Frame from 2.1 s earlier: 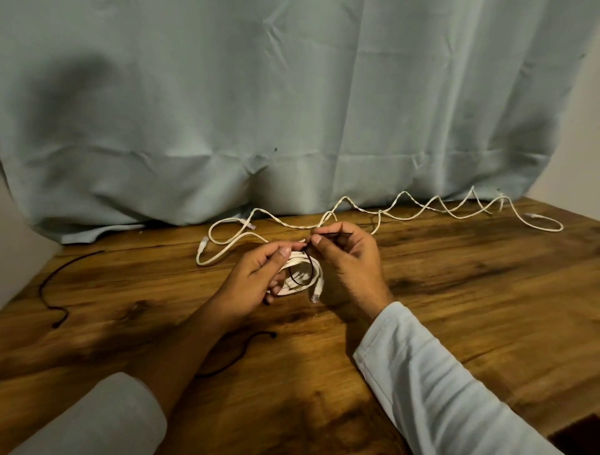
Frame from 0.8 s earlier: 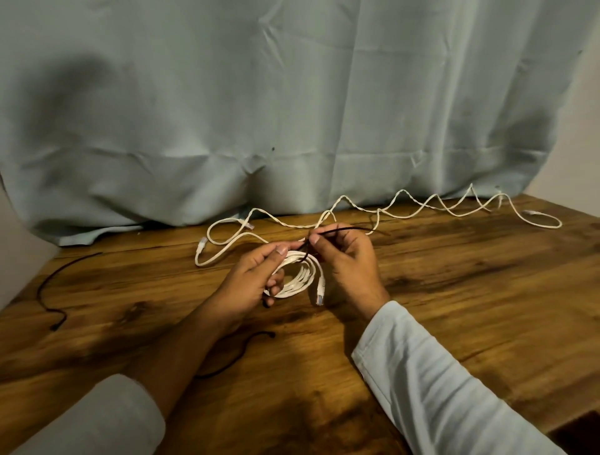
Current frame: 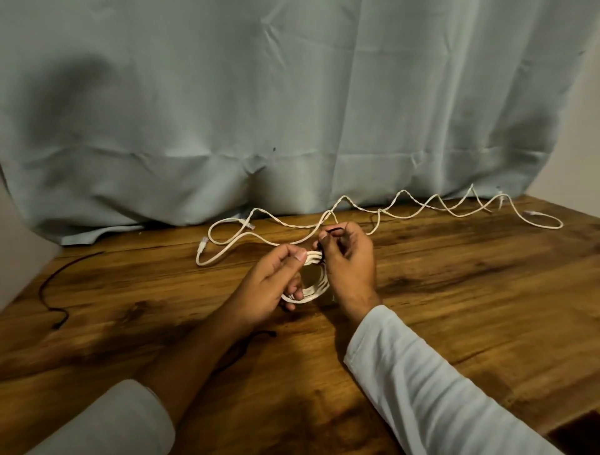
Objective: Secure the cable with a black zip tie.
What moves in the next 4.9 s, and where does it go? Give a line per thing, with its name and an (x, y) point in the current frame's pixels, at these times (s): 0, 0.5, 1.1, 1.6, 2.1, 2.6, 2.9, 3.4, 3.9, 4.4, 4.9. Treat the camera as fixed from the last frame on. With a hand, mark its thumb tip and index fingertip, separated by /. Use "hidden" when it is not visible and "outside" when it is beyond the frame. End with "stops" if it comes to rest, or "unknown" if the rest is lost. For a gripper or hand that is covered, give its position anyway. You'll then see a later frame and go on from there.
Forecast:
black zip tie: (324, 240) (319, 240) (320, 233) (329, 230) (312, 240) (323, 232) (320, 229) (315, 230) (320, 226) (294, 252) (287, 259)
left hand: (303, 253)/(315, 260) (307, 258)/(311, 244) (299, 257)/(312, 236) (297, 250)/(315, 248) (290, 250)/(307, 248) (294, 252)/(310, 252) (294, 253)/(307, 251) (300, 257)/(315, 244) (295, 254)/(308, 254) (282, 247)/(299, 247) (286, 253)/(300, 253)
right hand: (323, 234)/(321, 233) (317, 237)/(315, 236) (319, 236)/(319, 236) (329, 229)/(328, 227) (308, 240)/(309, 238) (312, 238)/(313, 240) (310, 238)/(309, 242) (308, 237)/(313, 235) (310, 240)/(313, 239) (299, 252)/(298, 243) (299, 250)/(292, 239)

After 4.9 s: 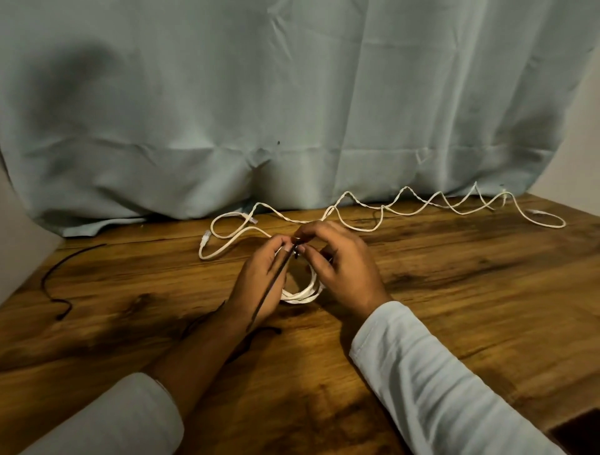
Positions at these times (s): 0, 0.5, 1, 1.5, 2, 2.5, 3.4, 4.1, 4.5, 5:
coiled white cable: (300, 279) (311, 276) (314, 281) (313, 278) (318, 282) (319, 283) (304, 277) (299, 276) (302, 279) (310, 281)
black zip tie: (292, 254) (322, 229) (325, 226) (324, 224) (324, 232) (322, 240) (301, 251) (297, 259) (310, 240) (319, 236)
left hand: (291, 248)/(304, 248) (305, 248)/(314, 233) (314, 257)/(314, 248) (312, 254)/(315, 245) (317, 260)/(317, 251) (315, 263)/(315, 254) (298, 253)/(304, 248) (287, 241)/(298, 251) (293, 247)/(301, 252) (312, 260)/(308, 254)
right hand: (304, 245)/(297, 234) (316, 233)/(317, 234) (315, 235)/(318, 239) (317, 233)/(318, 236) (315, 240)/(316, 246) (314, 249)/(312, 251) (304, 263)/(296, 262) (293, 259)/(298, 253) (304, 243)/(304, 249) (312, 235)/(319, 251)

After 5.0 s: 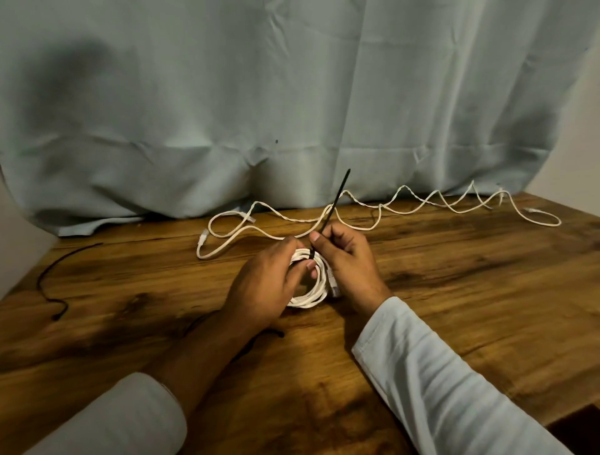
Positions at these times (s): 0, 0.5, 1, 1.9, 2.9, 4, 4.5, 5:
coiled white cable: (309, 280) (309, 286) (298, 276) (300, 277) (306, 280) (296, 273) (295, 270) (283, 255)
black zip tie: (318, 235) (312, 260) (297, 251) (301, 262) (312, 241) (296, 253) (294, 247) (295, 243)
left hand: (311, 258)/(308, 253) (313, 264)/(312, 262) (297, 254)/(297, 251) (299, 248)/(303, 253) (308, 258)/(305, 247) (295, 252)/(296, 244) (288, 243)/(296, 248) (288, 247)/(290, 237)
right hand: (311, 233)/(319, 250) (306, 246)/(317, 245) (295, 261)/(293, 254) (298, 273)/(294, 267) (307, 239)/(311, 252) (298, 280)/(287, 271) (293, 256)/(303, 239) (302, 248)/(300, 241)

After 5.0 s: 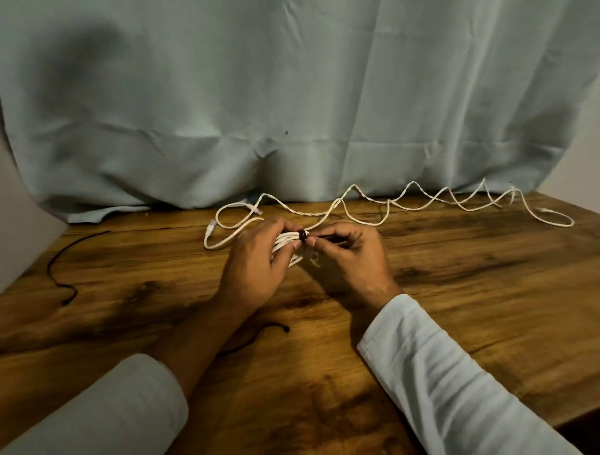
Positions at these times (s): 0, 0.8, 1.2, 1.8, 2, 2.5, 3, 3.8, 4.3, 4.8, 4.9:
coiled white cable: (291, 248) (295, 266) (292, 264) stops
black zip tie: (304, 235) (307, 272) (306, 274) (309, 271) (307, 271) stops
left hand: (296, 240)/(299, 229) (307, 282)/(307, 269) (300, 278)/(304, 268) (299, 276)/(305, 265) (300, 277)/(305, 265) (299, 275)/(303, 263) (299, 276)/(303, 263) (300, 277)/(303, 263) (290, 279)/(302, 264) (293, 278)/(298, 263) (293, 278)/(297, 264)
right hand: (310, 241)/(308, 234) (312, 275)/(316, 276) (317, 269)/(313, 273) (318, 267)/(310, 264) (313, 265)/(308, 261) (318, 269)/(315, 265) (319, 277)/(318, 274) (311, 270)/(302, 266) stops

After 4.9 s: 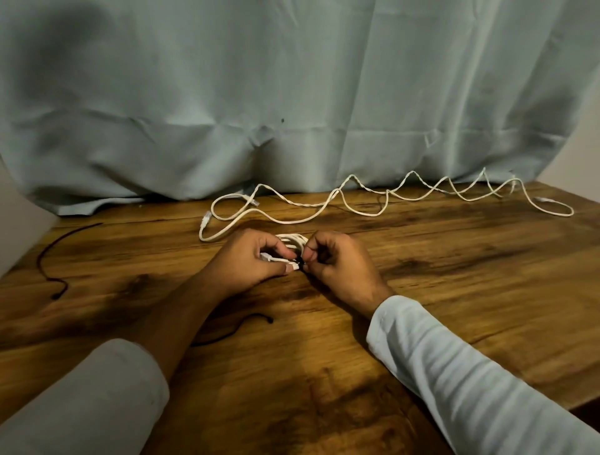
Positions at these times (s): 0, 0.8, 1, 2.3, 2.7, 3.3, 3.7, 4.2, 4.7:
left hand: (291, 269)/(294, 256) (291, 266)/(294, 255) (292, 266)/(292, 259) (291, 257)/(291, 254) (288, 250)/(288, 251) (290, 256)/(290, 253) (289, 253)/(287, 254) (286, 249)/(286, 251) (292, 244)/(293, 229)
right hand: (307, 265)/(302, 260) (302, 265)/(302, 253) (301, 266)/(301, 252) (298, 267)/(291, 252) (298, 268)/(294, 253) (297, 268)/(293, 253) (295, 268)/(293, 253) (295, 270)/(294, 254) (297, 259)/(300, 249)

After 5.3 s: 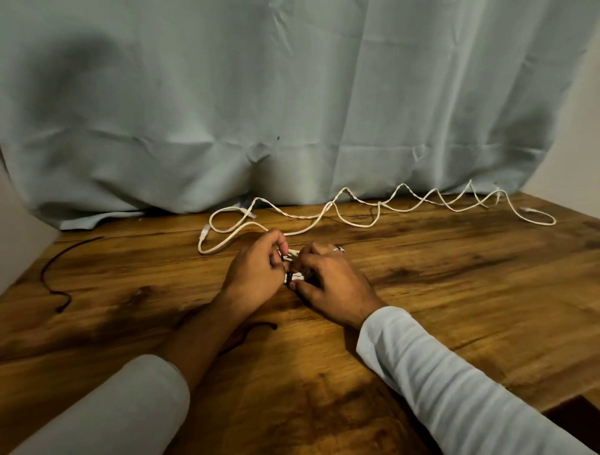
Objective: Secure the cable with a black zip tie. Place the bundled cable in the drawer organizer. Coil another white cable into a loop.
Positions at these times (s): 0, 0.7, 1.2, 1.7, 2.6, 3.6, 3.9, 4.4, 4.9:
coiled white cable: (293, 266) (298, 256) (303, 256) (362, 263) outside outside outside hidden hidden
black zip tie: (289, 276) (306, 237) (311, 239) (369, 238) outside outside outside hidden hidden
left hand: (283, 265)/(287, 254) (283, 244)/(288, 234) (291, 251)/(291, 241) (346, 258)/(345, 254) outside outside outside (390, 255)/(380, 232) (223, 251)/(216, 236)
right hand: (289, 280)/(291, 266) (313, 248)/(307, 240) (318, 253)/(310, 236) (400, 259)/(396, 252) outside outside outside (426, 269)/(421, 238) (265, 255)/(266, 238)

